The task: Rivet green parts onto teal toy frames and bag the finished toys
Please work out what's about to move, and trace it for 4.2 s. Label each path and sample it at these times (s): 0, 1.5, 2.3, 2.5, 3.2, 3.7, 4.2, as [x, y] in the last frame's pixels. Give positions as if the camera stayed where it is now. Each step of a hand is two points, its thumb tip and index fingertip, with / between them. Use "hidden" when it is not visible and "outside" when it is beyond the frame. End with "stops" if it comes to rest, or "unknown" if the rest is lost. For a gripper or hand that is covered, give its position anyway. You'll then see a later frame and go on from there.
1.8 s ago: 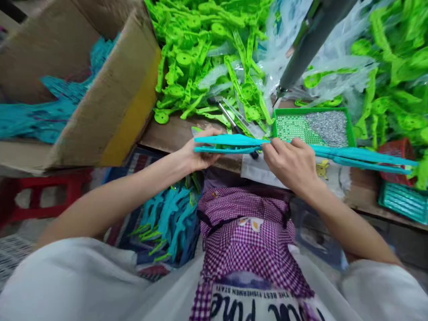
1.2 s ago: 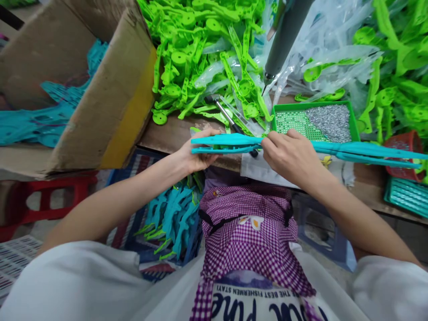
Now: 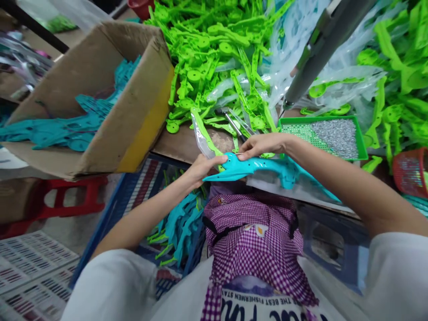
teal toy frame cover half: [281, 170] [247, 176] [263, 172] [267, 172] [268, 172] [267, 173] [270, 171]
teal toy frame base half: [281, 178] [240, 183] hidden hidden hidden hidden hidden
green toy limb with clear blade: [204, 138] [188, 163] [195, 146] [197, 145] [198, 144] [197, 146] [199, 141]
left hand: [228, 158]/[226, 155] [222, 184]/[223, 174] [213, 165]/[211, 167] [214, 164]/[211, 166] [214, 165]/[214, 163] [213, 167]/[215, 164] [215, 162]/[211, 162]
right hand: [237, 160]/[238, 164] [236, 180]/[233, 165] [312, 116]/[308, 113] [316, 112]/[318, 112] [324, 115]/[337, 94] [323, 94]/[347, 59] [210, 180]/[213, 157]

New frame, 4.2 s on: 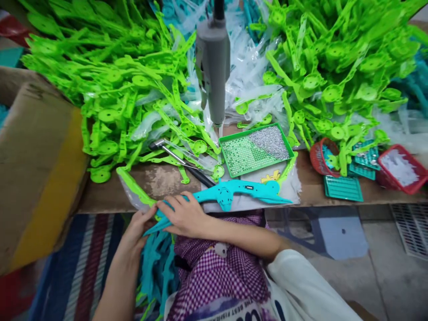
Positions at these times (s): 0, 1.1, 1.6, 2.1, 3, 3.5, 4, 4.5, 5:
gray electric screwdriver: [214, 70] hidden [220, 96] [226, 86] [240, 166] [237, 175] [239, 194] [244, 227] [238, 255]

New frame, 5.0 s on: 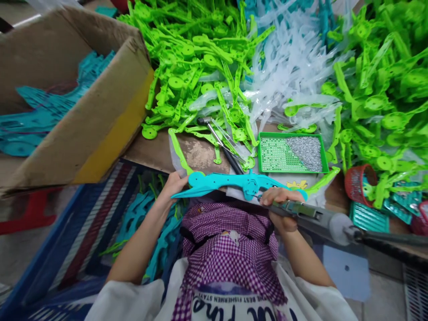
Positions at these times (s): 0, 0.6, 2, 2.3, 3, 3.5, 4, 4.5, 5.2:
teal toy frame cover half: [247, 184] [249, 182] [270, 171] [269, 162] [261, 171] stops
teal toy frame base half: hidden hidden hidden [240, 183] [251, 182] stops
green toy limb with clear blade: [179, 152] [179, 153] hidden [182, 160] [183, 161] [186, 162] stops
gray electric screwdriver: [314, 220] [318, 112] [300, 68] stops
right hand: [289, 222]/[278, 201] [282, 124]/[288, 120] [224, 178]/[224, 153] [234, 157]/[236, 142] [220, 179]/[219, 175] [223, 183]/[218, 180] [219, 183]/[218, 185] [221, 180]/[222, 184] [219, 181]/[222, 183]

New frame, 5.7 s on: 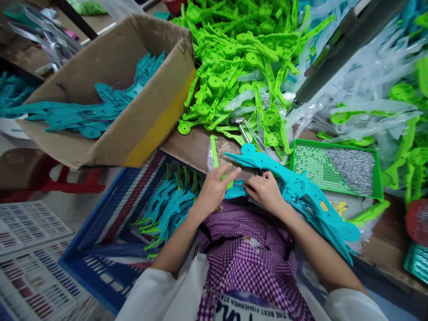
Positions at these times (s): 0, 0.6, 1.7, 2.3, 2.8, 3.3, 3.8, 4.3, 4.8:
teal toy frame base half: [284, 193] [282, 192] [273, 189] [285, 194] [294, 200] [292, 200] [274, 199] stops
green toy limb with clear blade: [214, 155] [215, 157] [215, 159] [214, 159] [215, 158] [215, 159] [215, 166] [213, 167] [212, 170]
left hand: [227, 182]/[233, 169] [227, 182]/[236, 178] [219, 192]/[239, 186] [220, 193]/[239, 187] [220, 192]/[239, 188] [228, 191]/[226, 168] [219, 187]/[211, 179] [220, 196]/[214, 182] [221, 195]/[214, 183]
right hand: [245, 186]/[245, 187] [246, 187]/[245, 188] [247, 191]/[245, 190] [249, 188]/[250, 191] [261, 188]/[262, 195] [254, 189]/[255, 185] [234, 196]/[234, 182] [236, 199]/[234, 187] [239, 196]/[236, 190]

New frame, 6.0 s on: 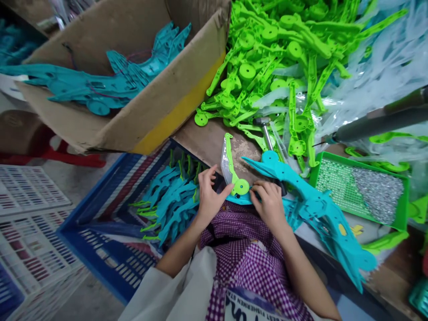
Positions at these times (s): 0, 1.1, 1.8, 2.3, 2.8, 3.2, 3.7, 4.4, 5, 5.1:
teal toy frame base half: [292, 212] [294, 215] [293, 215] [296, 220] [298, 222] [298, 221] [262, 223] [275, 244] [274, 236] [274, 235]
green toy limb with clear blade: [230, 164] [231, 164] [230, 164] [226, 167] [227, 168] [228, 169] [243, 176] [262, 179] [254, 176] [255, 175]
left hand: [233, 186]/[219, 168] [239, 188]/[231, 172] [239, 188]/[233, 183] [240, 199]/[237, 190] [239, 199]/[239, 190] [236, 202]/[240, 190] [244, 219]/[251, 191] [271, 239]/[272, 198] [269, 228]/[264, 196] [269, 227]/[264, 195]
right hand: [252, 193]/[250, 191] [253, 192]/[253, 194] [253, 192]/[252, 193] [251, 201]/[251, 192] [248, 199]/[250, 195] [250, 200]/[251, 198] [264, 206]/[263, 204] [284, 212]/[282, 211] [279, 207]/[278, 208] [279, 207]/[278, 207]

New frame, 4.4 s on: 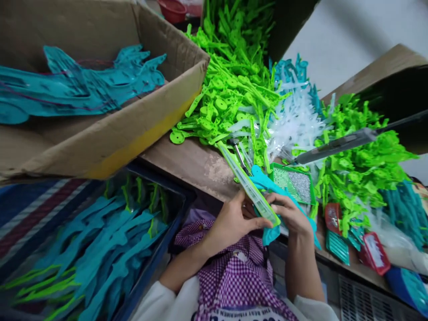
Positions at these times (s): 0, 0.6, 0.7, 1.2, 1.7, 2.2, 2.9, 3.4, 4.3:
teal toy frame base half: [272, 232] [269, 227] [268, 226] [267, 224] [267, 219] [265, 218] [266, 225] [264, 225] [243, 209]
green toy limb with clear blade: [250, 185] [244, 184] [244, 183] [241, 184] [238, 183] [236, 184] [239, 187] [238, 187] [219, 181]
left hand: [273, 225]/[262, 197] [267, 219]/[253, 198] [267, 218]/[253, 198] [266, 217]/[251, 197] [264, 211]/[249, 194] [260, 210]/[247, 194] [265, 219]/[251, 199] [263, 218]/[250, 198] [232, 197]/[231, 192]
right hand: [270, 207]/[265, 208] [266, 203]/[263, 206] [266, 203]/[263, 205] [265, 203]/[261, 206] [263, 201]/[261, 205] [261, 200]/[260, 206] [261, 204]/[260, 207] [260, 204]/[259, 207] [239, 198]/[239, 199]

